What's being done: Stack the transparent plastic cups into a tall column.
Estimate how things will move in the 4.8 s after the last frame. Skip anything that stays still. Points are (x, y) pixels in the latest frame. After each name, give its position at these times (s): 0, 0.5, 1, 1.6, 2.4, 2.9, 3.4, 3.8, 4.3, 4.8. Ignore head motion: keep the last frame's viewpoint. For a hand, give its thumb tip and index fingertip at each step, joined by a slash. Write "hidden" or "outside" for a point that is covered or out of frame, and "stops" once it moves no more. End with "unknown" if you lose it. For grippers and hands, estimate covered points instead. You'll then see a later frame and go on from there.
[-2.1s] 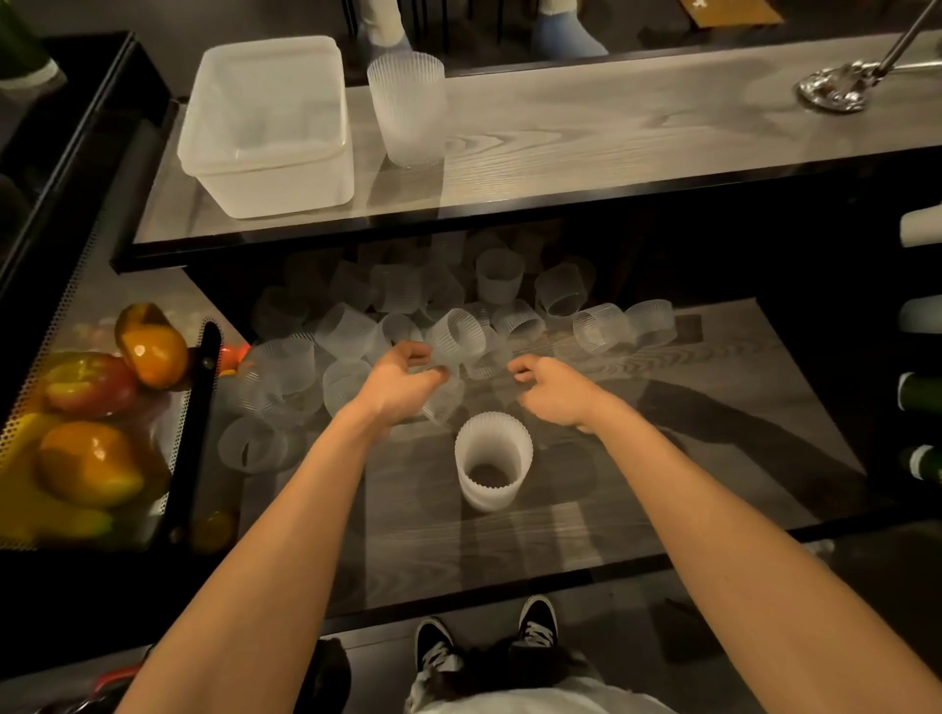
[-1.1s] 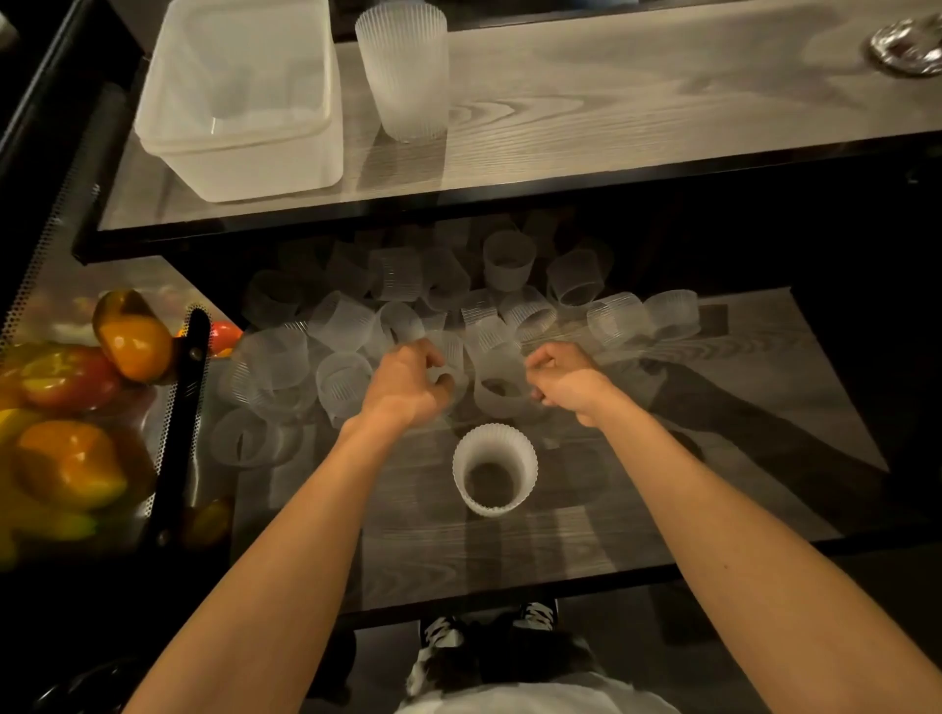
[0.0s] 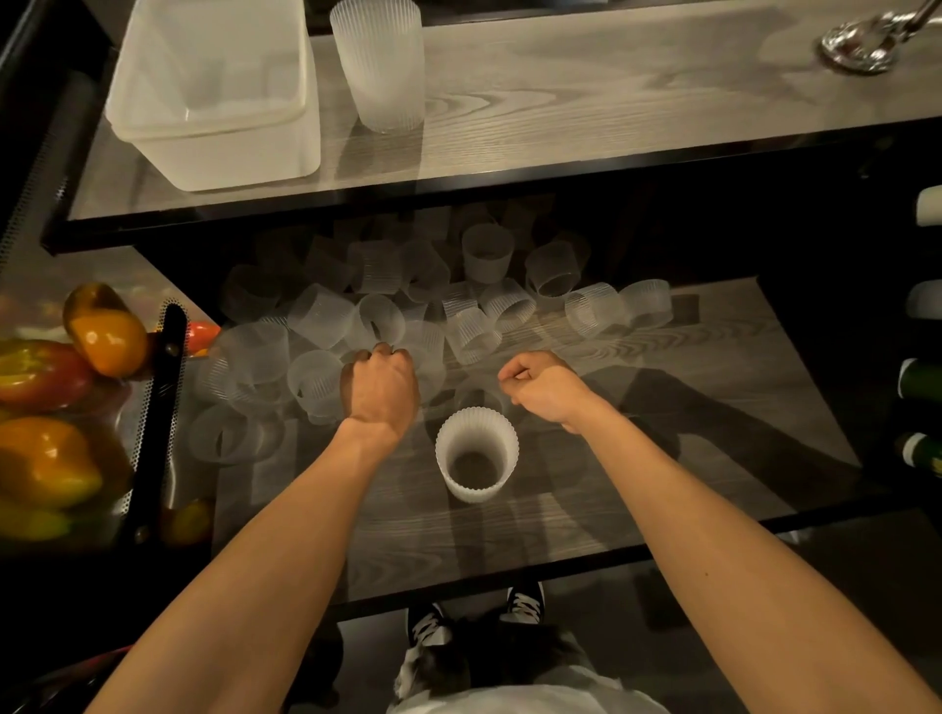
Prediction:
transparent plastic cup: (480, 396) (480, 396) (480, 396) (480, 396) (480, 396) (480, 396) (484, 393) (480, 339) (476, 432) (479, 449)
transparent plastic cup: (473, 334) (473, 334) (473, 334) (473, 334) (480, 334) (487, 372) (484, 381) (483, 319) (480, 392) (485, 416)
left hand: (397, 375)/(394, 382) (414, 380)/(400, 377) (415, 342)/(408, 350) (453, 383)/(453, 391) (466, 347)/(459, 331) (462, 367)/(468, 358) (465, 377)/(466, 375) (461, 314)/(458, 302) (455, 361)/(460, 368) (462, 401)/(466, 395)
right hand: (506, 382)/(499, 380) (512, 387)/(507, 384) (512, 373)/(505, 370) (508, 389)/(505, 388) (503, 343)/(499, 314) (510, 367)/(506, 367) (503, 379)/(504, 366) (477, 332)/(486, 289) (485, 369)/(487, 372) (501, 405)/(495, 395)

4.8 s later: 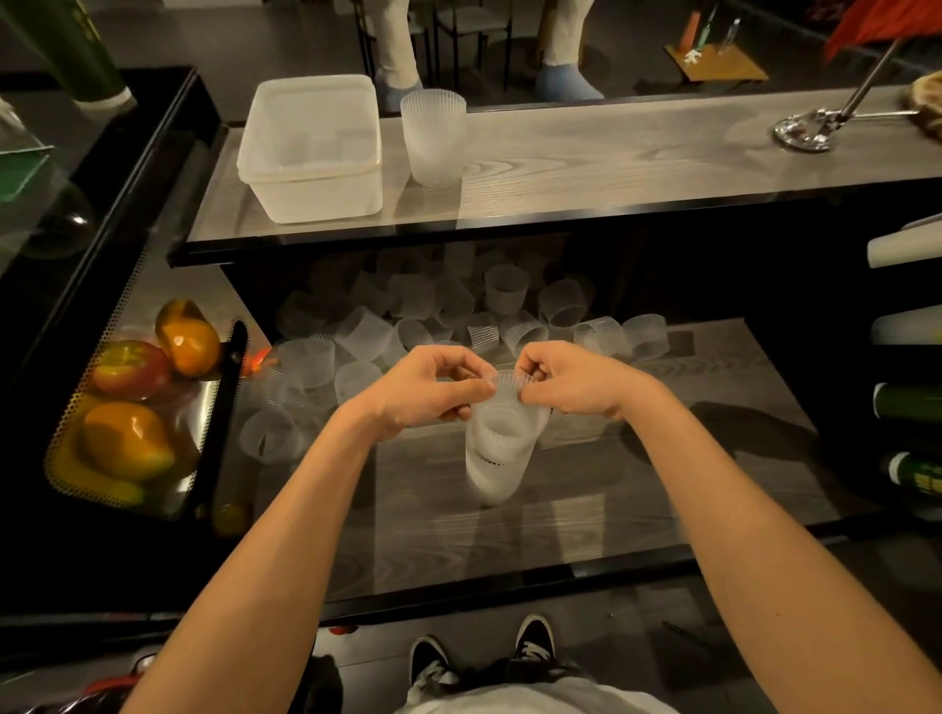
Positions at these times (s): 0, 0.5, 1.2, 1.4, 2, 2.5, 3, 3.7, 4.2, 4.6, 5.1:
transparent plastic cup: (356, 383) (357, 383) (358, 384) (349, 375) (462, 333) (502, 402) (503, 417) hidden hidden hidden hidden
transparent plastic cup: (404, 401) (404, 401) (404, 401) (404, 401) (404, 401) (404, 401) (404, 401) (404, 401) (422, 403) (459, 366) (494, 336)
left hand: (492, 385)/(494, 383) (390, 370)/(390, 369) (355, 409)/(343, 389) (340, 381)/(325, 368) (433, 327)/(435, 322) (480, 379)/(477, 410) (483, 390)/(476, 403) (416, 398)/(401, 374) (427, 406)/(414, 380) (454, 357)/(437, 361) (471, 360)/(470, 322)
right hand: (523, 394)/(517, 387) (440, 351)/(434, 347) (377, 402)/(382, 367) (359, 366)/(375, 340) (470, 297)/(487, 307) (524, 359)/(529, 401) (536, 384)/(541, 408) (482, 389)/(483, 400) (479, 394)/(476, 402) (490, 361)/(489, 366) (525, 345)/(516, 314)

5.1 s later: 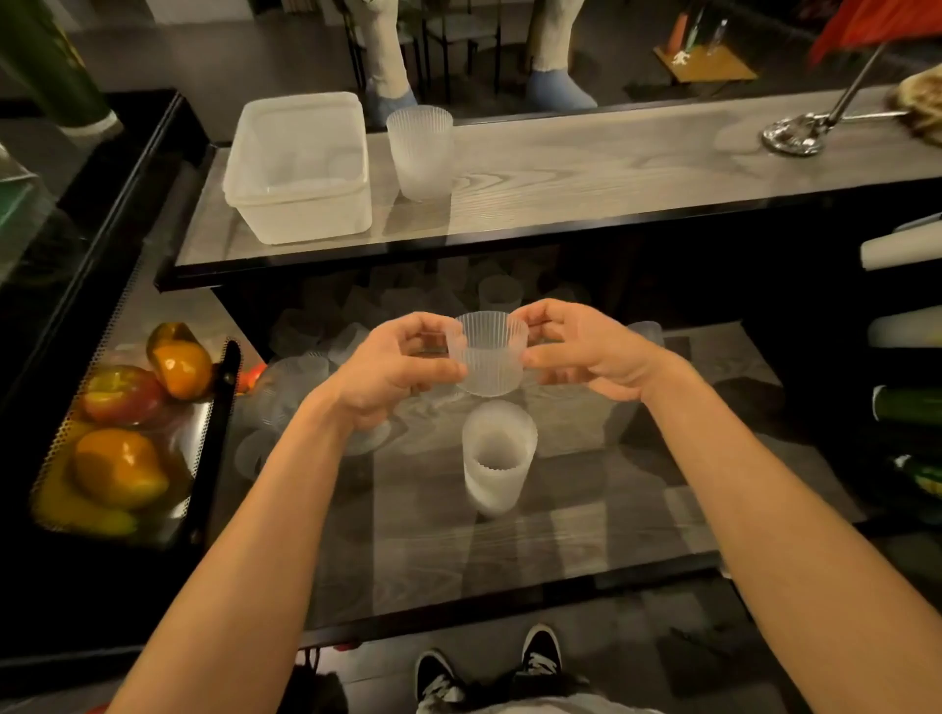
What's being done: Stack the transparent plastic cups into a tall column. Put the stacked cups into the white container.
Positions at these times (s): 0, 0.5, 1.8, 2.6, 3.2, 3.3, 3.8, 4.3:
stack of ribbed plastic cups: (497, 458) (497, 458) (468, 364) outside outside outside (409, 19) outside
short stack of ribbed plastic cups: (422, 152) (422, 152) (422, 152) (422, 152) (422, 152) (422, 152) (419, 140) (309, 35)
transparent plastic cup: (487, 352) (503, 420) hidden hidden hidden hidden hidden hidden
left hand: (464, 379)/(462, 339) (468, 449)/(477, 396) (464, 362)/(459, 322) outside outside (416, 20)/outside (417, 88)/(399, 37) outside
right hand: (518, 362)/(508, 330) (543, 452)/(513, 397) (494, 355)/(488, 319) outside outside (425, 16)/outside (426, 89)/(427, 40) outside

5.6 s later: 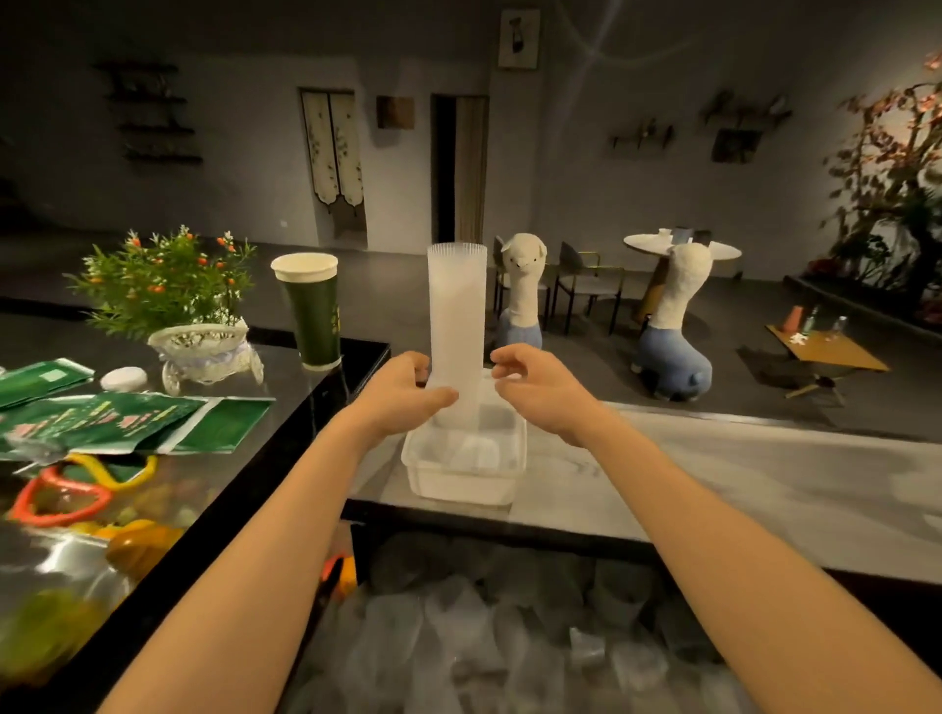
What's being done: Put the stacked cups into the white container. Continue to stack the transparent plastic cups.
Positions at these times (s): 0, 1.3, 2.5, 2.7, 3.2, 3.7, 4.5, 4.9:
stack of ribbed plastic cups: (456, 339) (451, 391) stops
transparent plastic cup: hidden (389, 635) (430, 692) outside hidden hidden hidden hidden
transparent plastic cup: hidden hidden hidden hidden (376, 696) (374, 706) outside hidden
left hand: (456, 392)/(427, 360) outside (411, 688)/(398, 700) outside outside (354, 702)/outside outside (414, 673)/(407, 646)
right hand: (499, 383)/(492, 360) outside (456, 709)/(462, 689) outside outside/(397, 686) outside/(399, 678) outside (471, 666)/(472, 615)

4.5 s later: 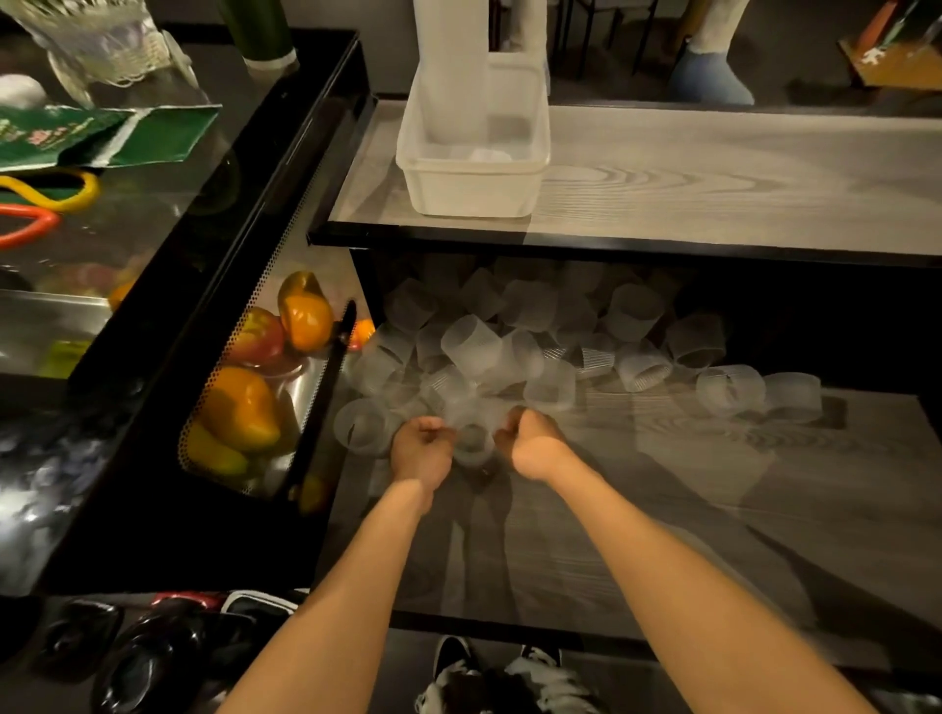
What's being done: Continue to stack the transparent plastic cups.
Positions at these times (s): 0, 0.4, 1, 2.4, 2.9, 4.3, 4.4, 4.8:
transparent plastic cup: (473, 346) (471, 346) (470, 367) hidden hidden hidden hidden hidden
transparent plastic cup: hidden hidden hidden (436, 403) (439, 402) (484, 426) (485, 429) hidden
left hand: (453, 432)/(441, 425) (441, 383)/(431, 365) (443, 350)/(436, 360) (428, 401)/(445, 410) (426, 401)/(439, 408) (464, 424)/(460, 422) (470, 416)/(458, 405) (520, 373)/(501, 341)
right hand: (496, 433)/(505, 435) (493, 372)/(491, 335) (489, 357)/(499, 350) (463, 418)/(434, 373) (456, 405)/(450, 388) (508, 443)/(516, 432) (504, 422)/(519, 420) (534, 369)/(533, 367)

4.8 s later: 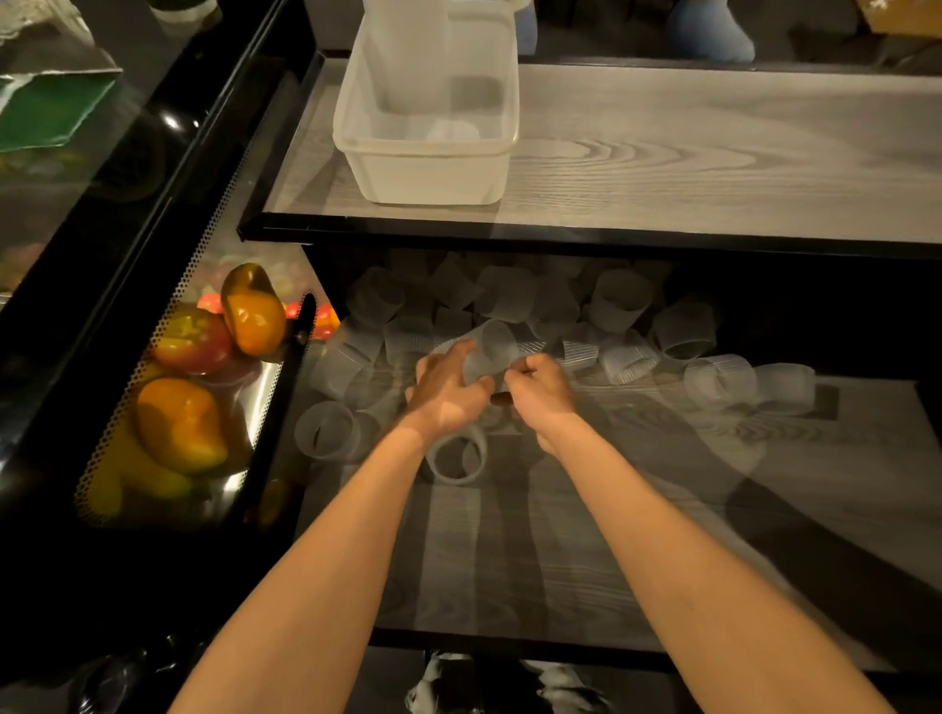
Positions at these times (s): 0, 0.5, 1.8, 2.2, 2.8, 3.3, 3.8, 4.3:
transparent plastic cup: (492, 350) (463, 374) hidden hidden hidden hidden hidden hidden
transparent plastic cup: hidden hidden (466, 375) (458, 384) (462, 438) hidden hidden hidden
transparent plastic cup: (530, 378) (530, 378) (530, 378) (530, 378) (530, 378) (529, 383) (500, 394) (463, 436)
left hand: (493, 377)/(474, 338) (437, 359)/(430, 350) (457, 377)/(452, 372) (445, 392)/(430, 373) (457, 481)/(438, 399) (505, 396)/(502, 367) (483, 363)/(495, 359) (446, 398)/(463, 391)
right hand: (510, 369)/(509, 368) (492, 369)/(500, 346) (479, 378)/(484, 363) (468, 381)/(472, 380) (509, 457)/(494, 422) (549, 417)/(556, 377) (518, 371)/(530, 386) (484, 427)/(488, 426)

